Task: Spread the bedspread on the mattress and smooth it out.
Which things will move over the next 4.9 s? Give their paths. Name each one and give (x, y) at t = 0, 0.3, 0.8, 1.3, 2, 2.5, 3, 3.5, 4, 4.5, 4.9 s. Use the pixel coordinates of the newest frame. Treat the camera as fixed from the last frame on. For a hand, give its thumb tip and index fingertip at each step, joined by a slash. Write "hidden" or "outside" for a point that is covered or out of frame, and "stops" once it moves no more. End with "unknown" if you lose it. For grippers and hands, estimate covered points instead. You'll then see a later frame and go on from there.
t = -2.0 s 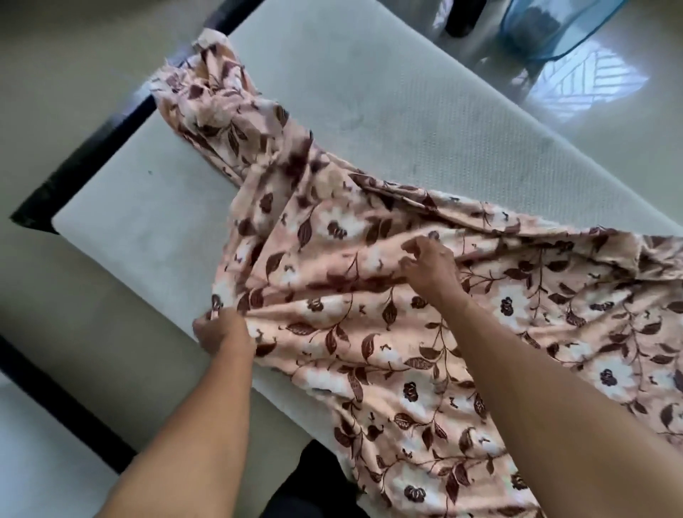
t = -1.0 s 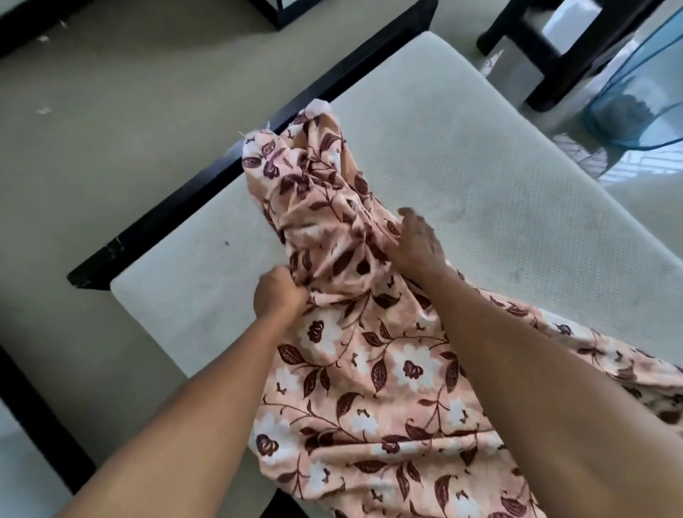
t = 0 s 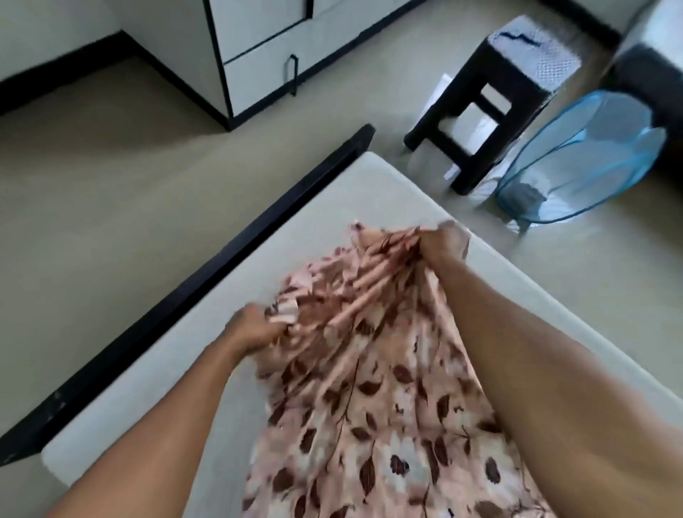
pink floral bedspread: (395, 411) (430, 345) (454, 358) (458, 412) (343, 363) (311, 436) (408, 491) outside outside outside outside
left hand: (293, 320)/(278, 332) (257, 252)/(265, 264) (233, 341)/(220, 341) (250, 398)/(266, 398) (68, 438)/(63, 437) outside outside outside outside outside outside
right hand: (426, 231)/(424, 239) (375, 234)/(402, 220) (314, 438)/(314, 422) outside outside/(200, 466) outside outside outside outside outside outside

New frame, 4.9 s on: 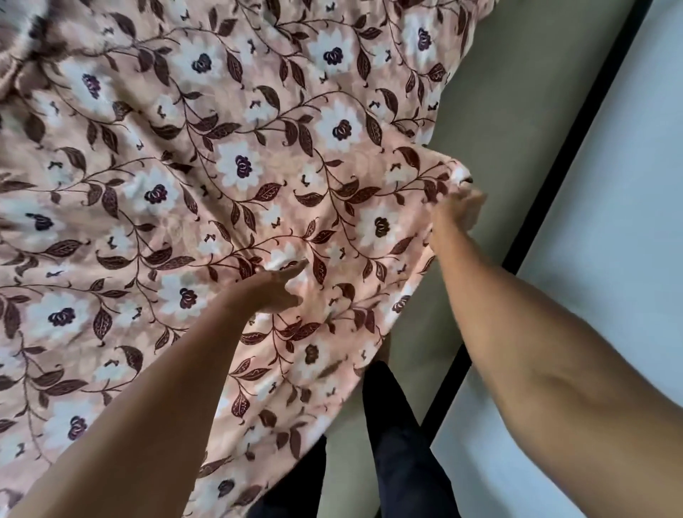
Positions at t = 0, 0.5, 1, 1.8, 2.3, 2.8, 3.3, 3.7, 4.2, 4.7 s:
pink floral bedspread: (213, 192) (228, 110) (228, 110) outside outside outside outside (193, 165) stops
left hand: (298, 300)/(307, 258) (314, 264)/(315, 248) (400, 108)/(411, 97) outside outside outside outside outside outside (357, 72)/(274, 74)
right hand: (452, 195)/(462, 192) (420, 229)/(419, 224) (482, 115)/(474, 118) (487, 7)/(487, 17) outside outside outside outside outside outside

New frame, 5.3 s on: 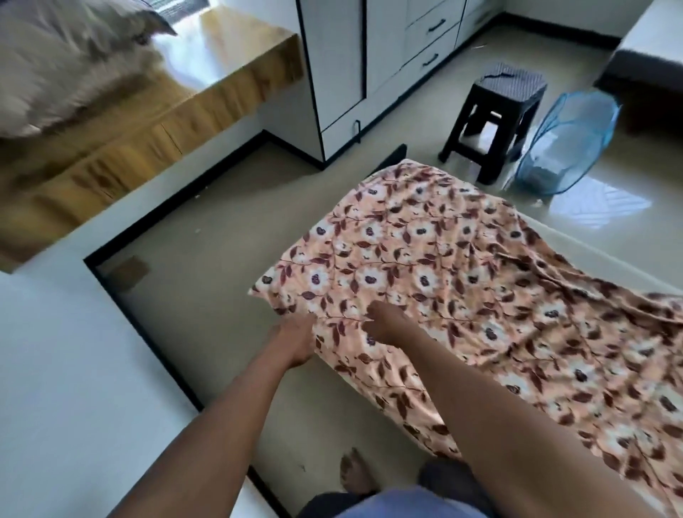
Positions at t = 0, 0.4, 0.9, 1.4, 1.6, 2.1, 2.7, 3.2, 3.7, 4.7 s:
left hand: (309, 337)/(312, 321) (257, 250)/(266, 237) (255, 162)/(268, 156) (272, 115)/(290, 114) (297, 104)/(317, 102) (384, 53)/(401, 53) (479, 47)/(493, 57) (579, 82)/(593, 94) outside outside
right hand: (366, 327)/(371, 315) (306, 258)/(321, 250) (295, 194)/(319, 192) (296, 159)/(320, 165) (317, 152)/(340, 159) (397, 86)/(409, 97) (459, 96)/(471, 113) (545, 122)/(545, 141) outside outside

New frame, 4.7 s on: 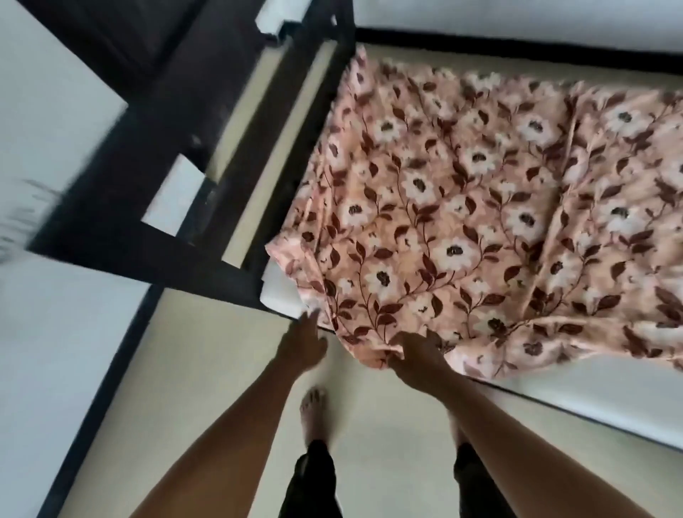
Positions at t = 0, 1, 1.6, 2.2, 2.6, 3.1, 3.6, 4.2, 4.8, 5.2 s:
pink floral bedspread: (502, 219) (404, 254) (398, 259) (408, 272) (406, 284) (416, 283) (424, 278) (402, 296) (398, 293) (386, 292)
left hand: (322, 340)/(314, 312) (275, 306)/(270, 313) (271, 296)/(269, 316) (272, 330)/(275, 332) (313, 328)/(312, 334) (349, 333)/(347, 331) (327, 340)/(328, 332) (314, 352)/(318, 353) (295, 323)/(292, 320) (282, 320)/(273, 315)
right hand: (390, 361)/(391, 349) (294, 377)/(295, 373) (317, 387)/(314, 384) (375, 386)/(379, 382) (410, 361)/(414, 365) (421, 375)/(425, 368) (425, 448)/(420, 444) (456, 421)/(454, 420) (399, 358)/(400, 355) (399, 357)/(393, 358)

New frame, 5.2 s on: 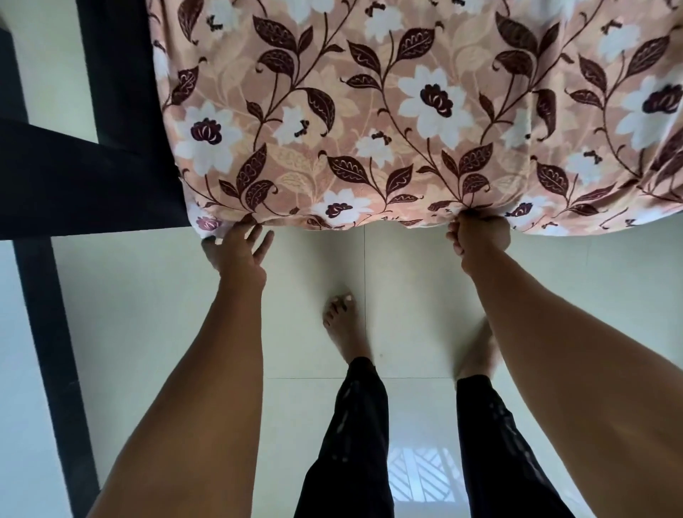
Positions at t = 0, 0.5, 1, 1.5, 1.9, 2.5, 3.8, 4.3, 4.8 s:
pink floral bedspread: (416, 112) (411, 112) (476, 53) outside outside outside outside outside outside
left hand: (254, 226)/(237, 223) (234, 239)/(230, 234) (419, 265)/(418, 270) (579, 154)/(581, 127) (642, 149)/(619, 115) outside outside outside outside
right hand: (462, 216)/(455, 220) (443, 222)/(436, 225) (534, 245)/(529, 240) outside outside outside outside outside outside

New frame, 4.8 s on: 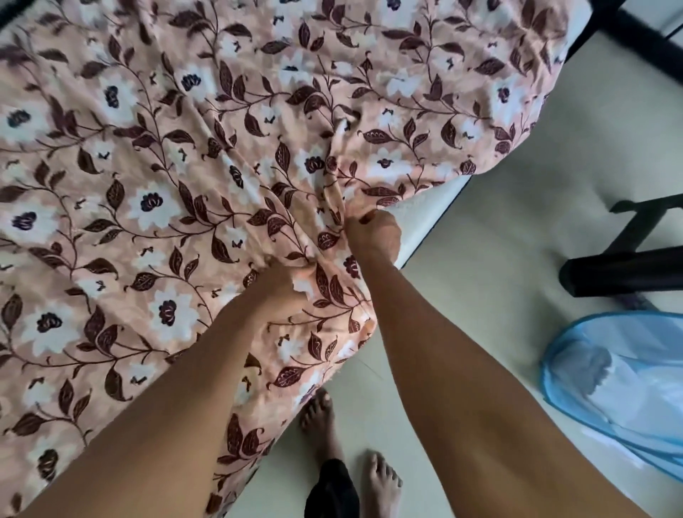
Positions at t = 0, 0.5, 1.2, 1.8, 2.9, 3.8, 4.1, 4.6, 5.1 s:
pink floral bedspread: (203, 203) (229, 204) (255, 228) (242, 188) (349, 53) (433, 6) outside outside outside
left hand: (298, 295)/(317, 258) (305, 291)/(281, 250) (312, 292)/(280, 248) (315, 299)/(288, 257) (407, 118)/(413, 100) (486, 60)/(493, 46) (508, 35)/(512, 22) (532, 32)/(520, 29) outside/(539, 8)
right hand: (350, 217)/(355, 227) (449, 206)/(427, 225) (443, 246)/(439, 254) (410, 265)/(417, 289) (556, 99)/(555, 117) (580, 99)/(569, 112) (563, 63)/(569, 68) (586, 26)/(587, 29) (574, 20)/(567, 26)

